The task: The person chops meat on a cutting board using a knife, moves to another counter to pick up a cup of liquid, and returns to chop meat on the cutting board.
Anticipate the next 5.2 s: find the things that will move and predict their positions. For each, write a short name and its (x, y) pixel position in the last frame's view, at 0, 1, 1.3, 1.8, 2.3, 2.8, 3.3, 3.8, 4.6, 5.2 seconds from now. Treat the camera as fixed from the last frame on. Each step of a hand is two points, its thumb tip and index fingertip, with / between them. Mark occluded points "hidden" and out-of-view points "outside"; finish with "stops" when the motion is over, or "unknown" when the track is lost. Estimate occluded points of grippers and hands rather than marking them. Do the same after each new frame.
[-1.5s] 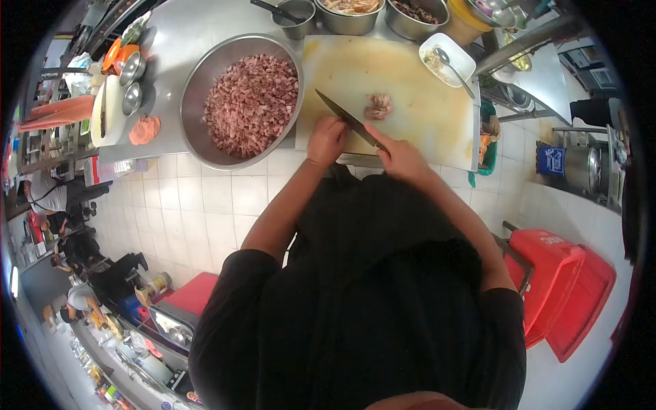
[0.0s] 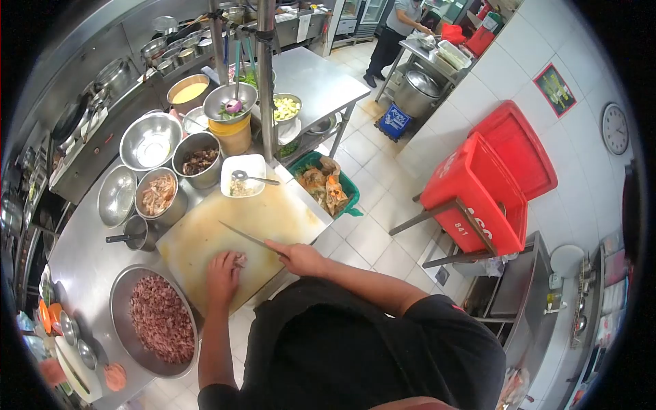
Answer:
large kitchen knife: (255, 241) (253, 240) (253, 239) (235, 248) (233, 248) (231, 250) (228, 250) (221, 254) (221, 253) (227, 246)
left hand: (237, 269)/(235, 254) (238, 270)/(229, 261) (241, 265)/(238, 258) (241, 266)/(237, 261) (238, 267)/(235, 263) (236, 269)/(233, 263) (234, 270)/(231, 264) (231, 271)/(226, 265) stops
right hand: (282, 261)/(266, 239) (279, 255)/(266, 235) (279, 258)/(265, 236) (257, 266)/(243, 246) (258, 266)/(241, 245) (255, 272)/(242, 248) (253, 274)/(240, 252) (245, 272)/(229, 250) (249, 272)/(230, 251) (253, 267)/(238, 247)

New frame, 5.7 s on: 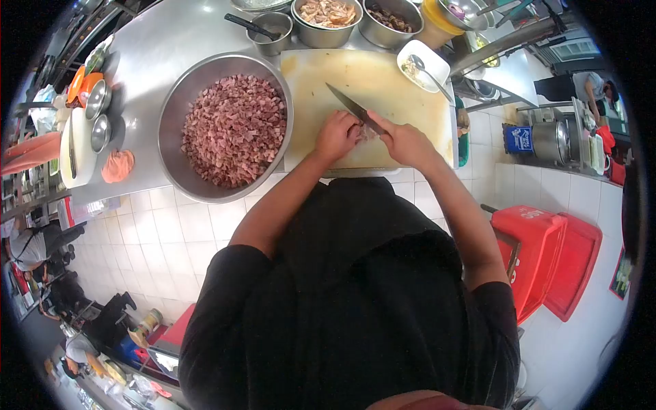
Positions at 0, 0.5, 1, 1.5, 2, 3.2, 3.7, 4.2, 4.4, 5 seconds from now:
large kitchen knife: (359, 111) (357, 107) (360, 116) (356, 109) (358, 120) (351, 112) (352, 124) (352, 122) (353, 131) (353, 131)
right hand: (383, 137)/(370, 111) (379, 138)/(370, 110) (382, 149)/(373, 119) (375, 144)/(371, 114) (381, 157)/(371, 127) (374, 145)/(368, 116) (377, 163)/(366, 131) (374, 160)/(366, 128) (377, 171)/(367, 138) (377, 171)/(369, 140)

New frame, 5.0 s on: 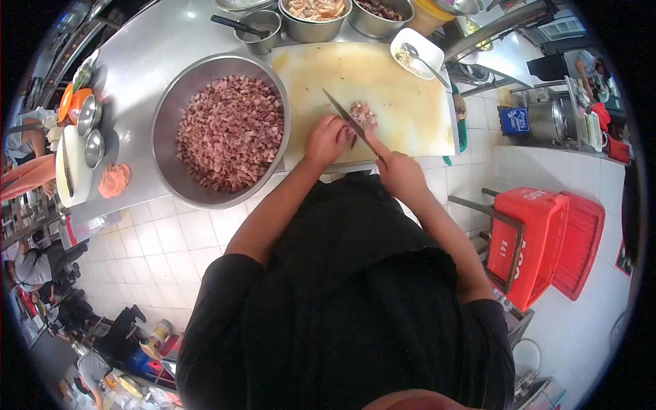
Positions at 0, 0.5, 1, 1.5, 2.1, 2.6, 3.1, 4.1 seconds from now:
large kitchen knife: (353, 124) (347, 115) (341, 116) (339, 121) (332, 117) (329, 120) (355, 107) (377, 122)
small bunch of pink meat pieces: (361, 118) (361, 116) (360, 117) (360, 117) (359, 117) (357, 117) (348, 123) (346, 125)
left hand: (344, 127)/(345, 123) (343, 127)/(343, 124) (339, 127)/(340, 125) (327, 131)/(327, 126) (330, 136)/(327, 134) (326, 136)/(324, 134) (333, 156)/(329, 136) (326, 116)/(317, 100)
right hand: (380, 163)/(369, 132) (371, 151)/(362, 121) (364, 151)/(356, 121) (364, 159)/(354, 128) (357, 156)/(348, 125) (351, 151)/(341, 122) (374, 145)/(375, 112) (400, 149)/(397, 121)

